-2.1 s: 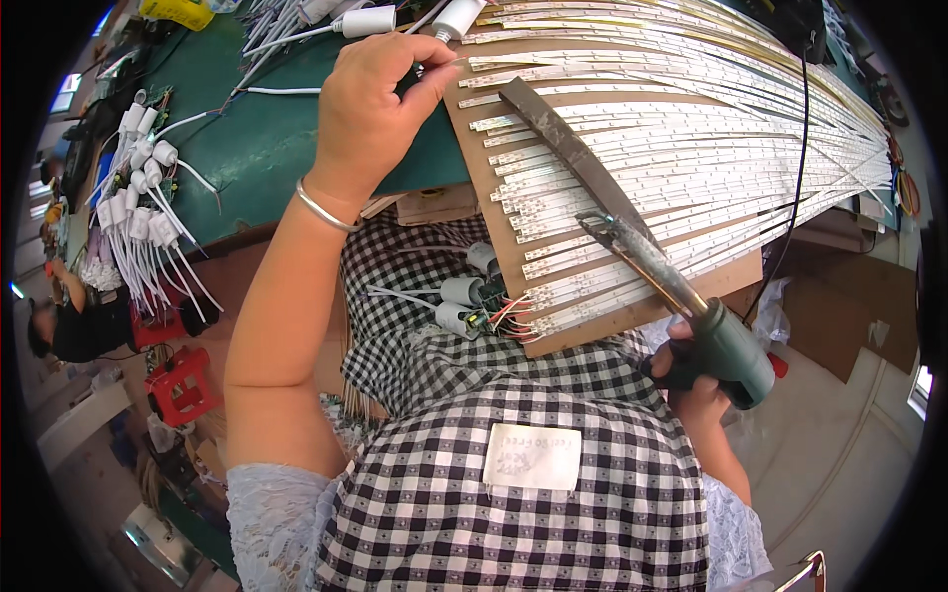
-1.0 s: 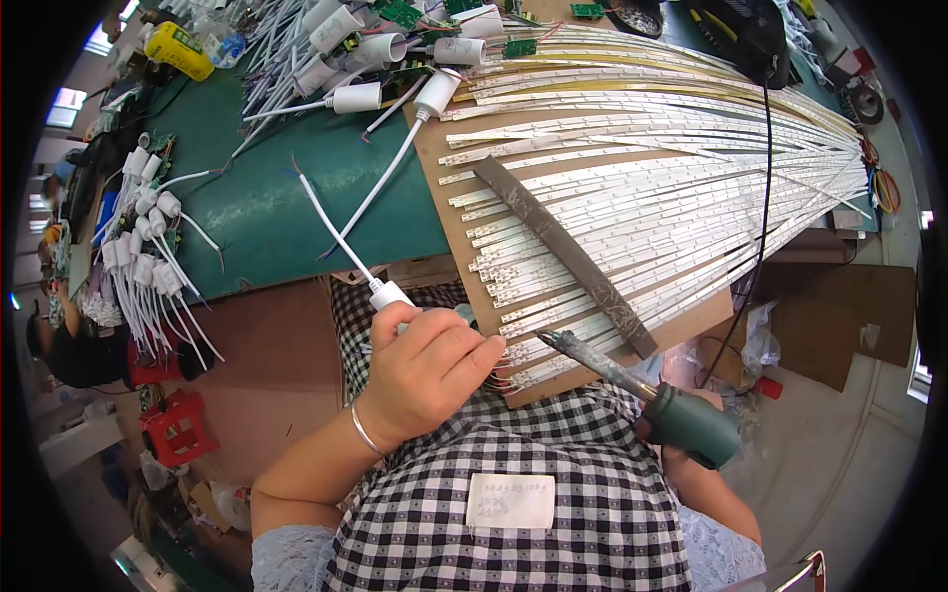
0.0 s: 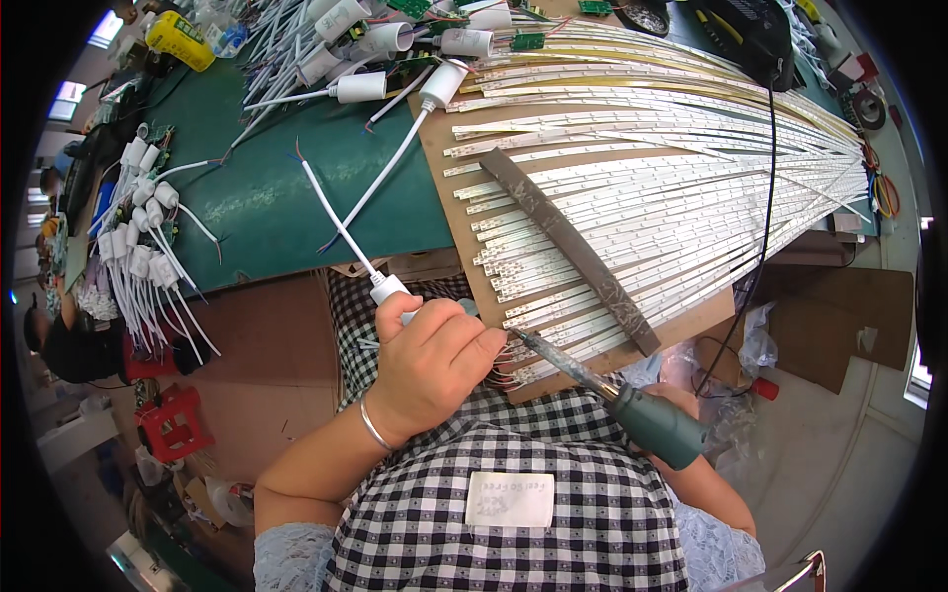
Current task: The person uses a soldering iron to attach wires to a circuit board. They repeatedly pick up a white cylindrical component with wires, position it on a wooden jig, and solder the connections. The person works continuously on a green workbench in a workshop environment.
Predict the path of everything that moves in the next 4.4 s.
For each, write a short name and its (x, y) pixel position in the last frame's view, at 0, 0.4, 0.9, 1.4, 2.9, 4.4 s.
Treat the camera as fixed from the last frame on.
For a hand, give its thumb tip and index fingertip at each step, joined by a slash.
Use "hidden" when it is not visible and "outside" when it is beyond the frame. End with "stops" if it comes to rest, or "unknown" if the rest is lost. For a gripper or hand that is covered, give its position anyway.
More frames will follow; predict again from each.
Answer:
green soldering gun: (638, 413) (642, 417) (637, 414) (651, 417) (652, 415) (661, 415)
white cylindrical component with wires: (391, 293) (390, 292) (389, 292) (388, 292) (386, 305) (385, 314)
left hand: (484, 348)/(495, 337) (486, 347)/(494, 336) (486, 347)/(495, 337) (485, 346)/(495, 336) (483, 350)/(481, 350) (486, 345)/(489, 345)
right hand: (625, 457)/(640, 395) (625, 460)/(631, 404) (624, 458)/(631, 404) (639, 463)/(638, 414) (651, 417)/(633, 409) (639, 452)/(640, 416)

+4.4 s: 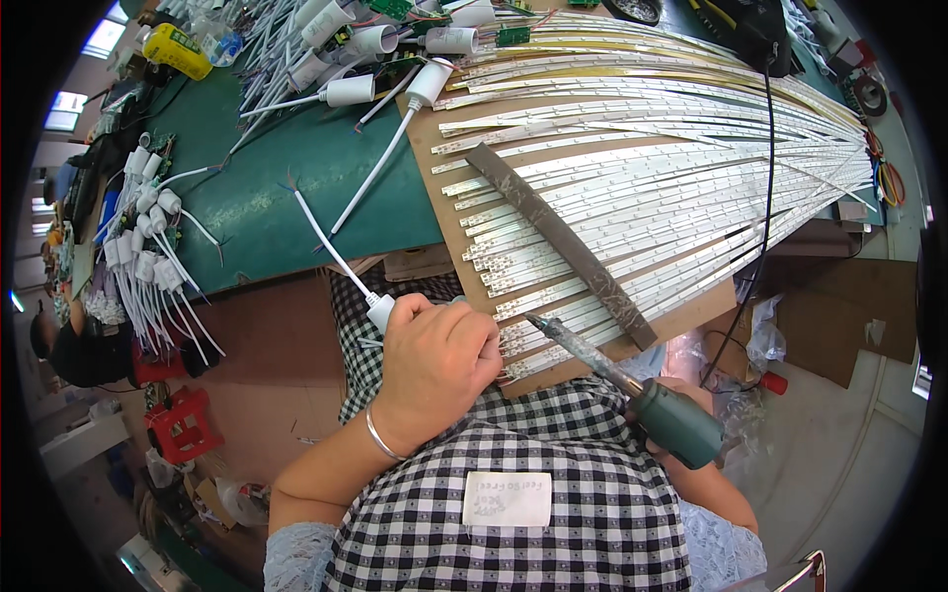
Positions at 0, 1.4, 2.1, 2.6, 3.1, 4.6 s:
green soldering gun: (662, 410) (663, 404) (671, 391) (679, 393) (674, 386) (653, 404)
white cylindrical component with wires: (384, 312) (420, 342) (426, 338) (426, 338) (426, 338) hidden
white cylindrical component with wires: (428, 81) (428, 81) (327, 167) stops
white cylindrical component with wires: (350, 90) (350, 90) (350, 90) (320, 90) (292, 91) hidden
left hand: (483, 340)/(485, 340) (430, 337)/(412, 323) (258, 234)/(254, 225) (365, 120)/(370, 105) (271, 11)/(283, 15) (482, 331)/(476, 327)
right hand: (640, 448)/(642, 411) (642, 441)/(640, 403) (655, 426)/(643, 398) (663, 425)/(644, 401) (653, 429)/(643, 387) (634, 447)/(635, 402)

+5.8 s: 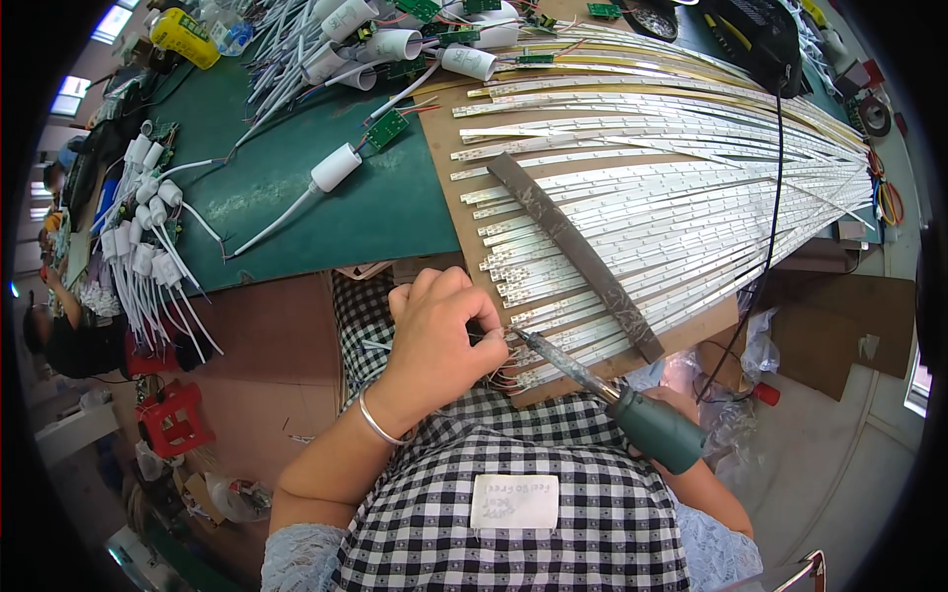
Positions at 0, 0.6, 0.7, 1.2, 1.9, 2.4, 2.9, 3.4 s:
green soldering gun: (637, 416) (647, 414) (642, 414) (663, 409) (668, 404) (664, 405) (655, 406) (663, 401)
right hand: (617, 444)/(631, 397) (634, 455)/(632, 405) (629, 458)/(629, 402) (637, 453)/(640, 396) (644, 449)/(640, 405) (640, 455)/(641, 407) (633, 441)/(635, 401) (644, 446)/(637, 399)

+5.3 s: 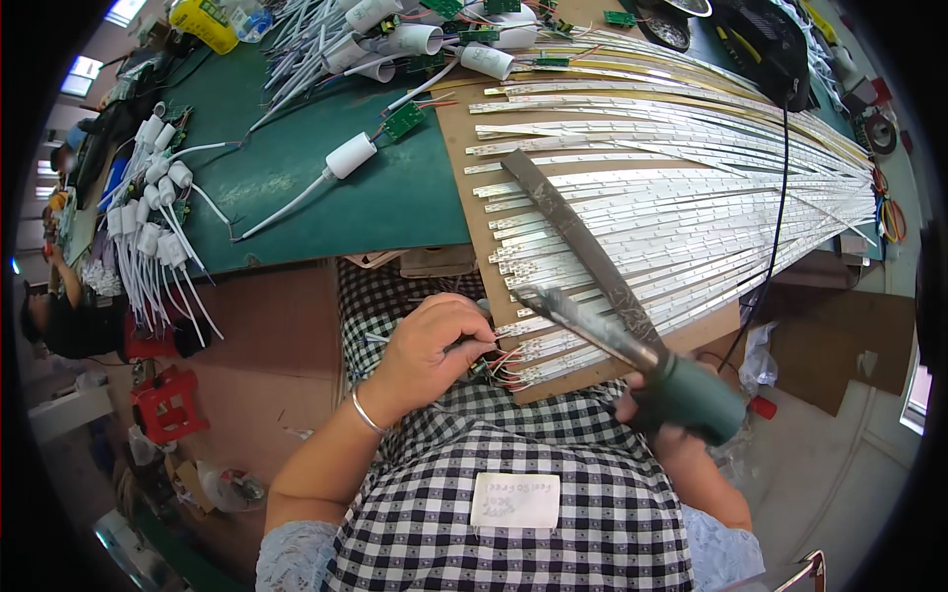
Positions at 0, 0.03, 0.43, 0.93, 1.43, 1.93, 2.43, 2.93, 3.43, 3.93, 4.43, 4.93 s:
green soldering gun: (674, 385) (678, 375) (633, 307) (625, 327) (618, 323) (647, 325) (648, 422) (642, 418) (658, 417) (660, 412) (666, 404) (668, 400)
right hand: (653, 434)/(627, 387) (660, 427)/(622, 376) (621, 375)/(578, 284) (609, 389)/(574, 305) (591, 381)/(568, 312) (635, 395)/(593, 309) (635, 448)/(635, 416) (629, 442)/(631, 415) (636, 454)/(638, 410) (631, 450)/(634, 410) (644, 440)/(636, 410) (648, 434)/(637, 407)

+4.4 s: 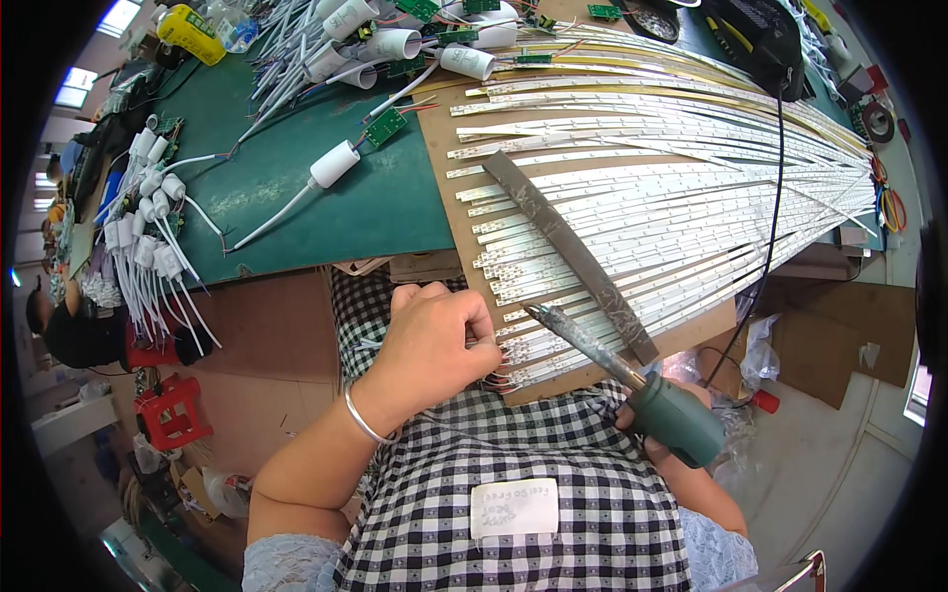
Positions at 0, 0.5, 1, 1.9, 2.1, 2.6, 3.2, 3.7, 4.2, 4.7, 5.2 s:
green soldering gun: (661, 404) (663, 401) (672, 395) (678, 392) (680, 392) (669, 395) (667, 396) (665, 396) (647, 415) (633, 412) (640, 416)
white cylindrical component with wires: (333, 163) (333, 163) (333, 163) (320, 175) (320, 177) (362, 262) (384, 295) (385, 296) (389, 306) stops
left hand: (482, 349)/(476, 345) (484, 348)/(479, 344) (488, 345)/(477, 340) (425, 140)/(425, 129) (426, 163)/(428, 148) (477, 300)/(476, 296) (487, 333)/(482, 334) (484, 332)/(495, 325) (487, 341)/(498, 329) stops
right hand: (638, 442)/(630, 411) (642, 436)/(632, 408) (656, 425)/(633, 408) (664, 422)/(639, 395) (661, 421)/(637, 396) (654, 421)/(634, 406) (649, 428)/(639, 399) (645, 432)/(637, 390) (621, 448)/(626, 409) (614, 422)/(617, 397) (631, 438)/(622, 405)

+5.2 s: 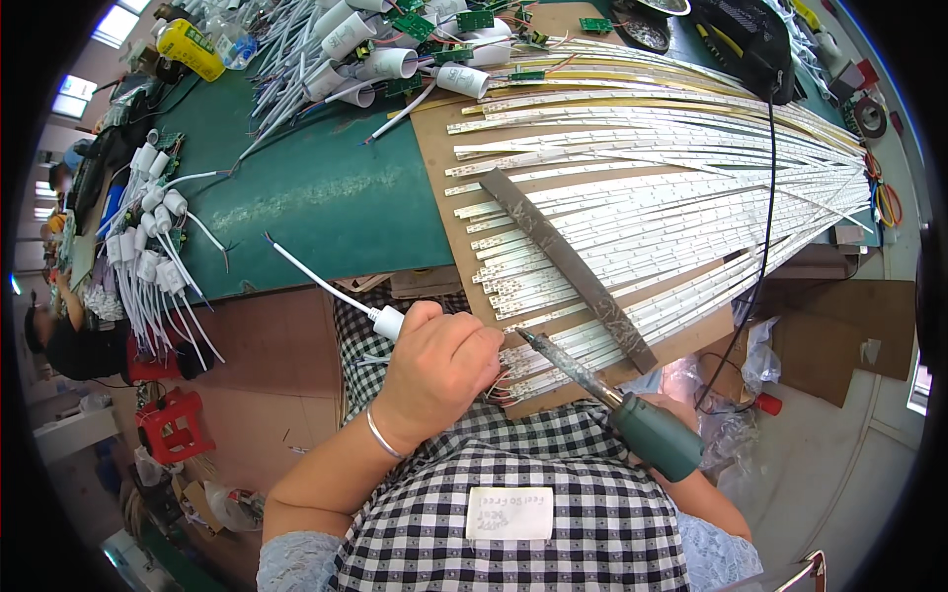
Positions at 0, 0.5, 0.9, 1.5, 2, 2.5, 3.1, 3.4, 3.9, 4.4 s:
green soldering gun: (640, 423) (636, 423) (643, 422) (650, 418) (649, 419) (648, 420) (657, 411) (646, 415) (656, 411) (865, 223)
right hand: (631, 445)/(622, 413) (619, 444)/(617, 408) (618, 451)/(622, 409) (625, 457)/(624, 417) (632, 462)/(623, 415) (620, 462)/(623, 412) (639, 452)/(631, 419) (621, 460)/(625, 409) (641, 450)/(629, 406) (851, 259)/(823, 206)

